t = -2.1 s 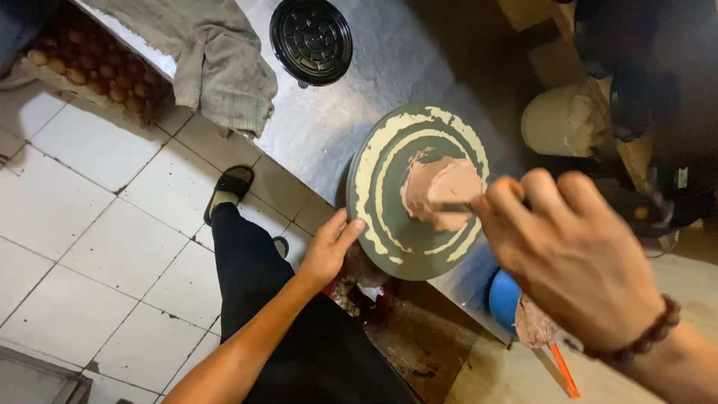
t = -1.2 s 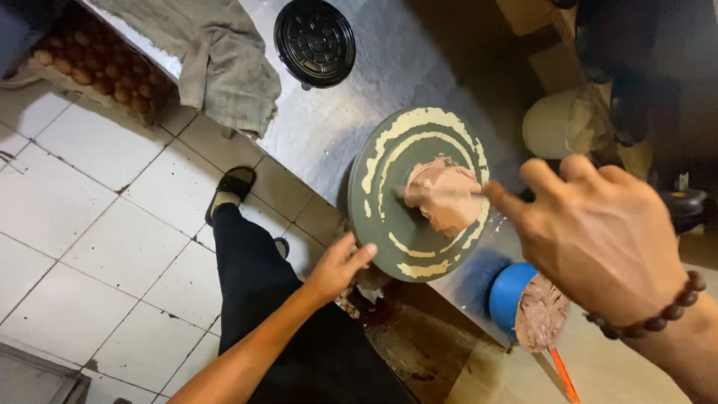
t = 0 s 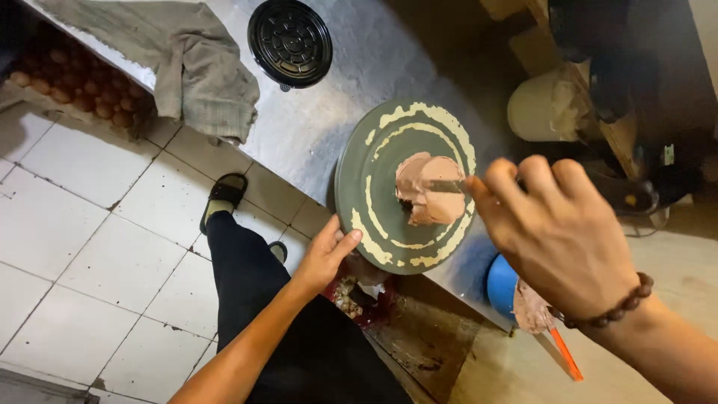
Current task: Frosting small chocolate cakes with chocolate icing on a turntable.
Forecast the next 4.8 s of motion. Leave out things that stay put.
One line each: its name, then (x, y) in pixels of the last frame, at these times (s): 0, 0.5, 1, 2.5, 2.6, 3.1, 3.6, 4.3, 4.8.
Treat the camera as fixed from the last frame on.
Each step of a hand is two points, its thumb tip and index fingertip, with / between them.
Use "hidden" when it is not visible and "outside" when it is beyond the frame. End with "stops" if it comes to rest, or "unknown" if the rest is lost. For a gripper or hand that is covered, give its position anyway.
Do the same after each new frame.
green turntable with worn cream rings: (406, 187) (409, 185) (412, 186) (399, 183) (404, 187) (408, 183) (407, 186) (406, 228) (414, 189)
small chocolate-frosted cake: (432, 190) (436, 188) (437, 190) (433, 197) (433, 197) (432, 189) (432, 190) (428, 226) (441, 191)
metal icing spatula with black handle: (462, 186) (461, 199) (472, 191) (520, 367) (536, 367) (512, 221) (466, 163) (464, 225) (457, 194)
left hand: (357, 232)/(363, 213) (356, 227)/(365, 211) (357, 229)/(363, 211) (333, 223)/(331, 209) (335, 226)/(334, 212) (350, 235)/(353, 216) (361, 247)/(368, 232) (354, 255)/(361, 243) (358, 232)/(355, 215)
right hand: (492, 200)/(482, 170) (495, 213)/(492, 189) (509, 199)/(492, 169) (530, 385)/(523, 375) (543, 377)/(534, 367) (573, 260)/(534, 213) (514, 173)/(483, 155) (493, 247)/(497, 215) (493, 215)/(465, 177)

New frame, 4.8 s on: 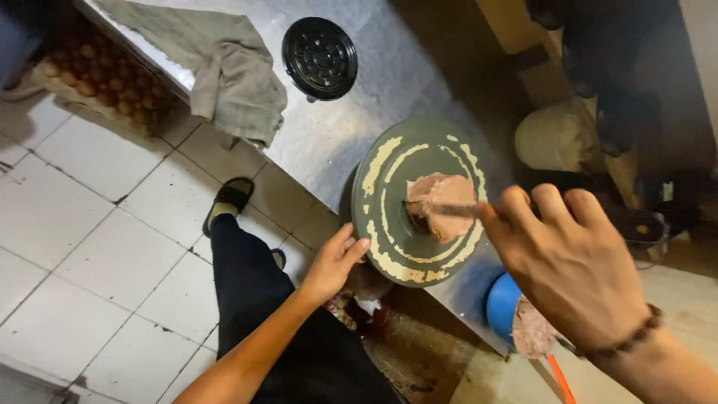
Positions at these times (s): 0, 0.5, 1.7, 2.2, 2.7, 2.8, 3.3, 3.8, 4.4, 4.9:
green turntable with worn cream rings: (418, 203) (416, 205) (411, 210) (412, 214) (413, 220) (411, 216) (409, 204) (408, 202) (406, 195) (403, 185)
small chocolate-frosted cake: (443, 206) (441, 208) (436, 211) (435, 217) (436, 222) (434, 219) (435, 208) (433, 204) (430, 201) (416, 187)
metal icing spatula with black handle: (473, 211) (475, 208) (476, 204) (479, 210) (488, 200) (477, 215) (475, 212) (472, 223) (471, 226) (473, 245)
left hand: (363, 242)/(358, 225) (367, 252)/(373, 239) (353, 238)/(350, 220) (369, 276)/(371, 272) (376, 286)/(381, 284) (373, 281)/(382, 275) (369, 259)/(375, 249) (360, 247)/(365, 233) (339, 204)/(341, 186) (353, 231)/(353, 211)
right hand: (508, 233)/(482, 196) (505, 224)/(497, 206) (514, 223)/(491, 189) (533, 224)/(492, 202) (537, 224)/(503, 197) (519, 232)/(498, 203) (507, 229)/(499, 202) (509, 247)/(498, 211) (504, 248)/(503, 216) (510, 280)/(520, 279)

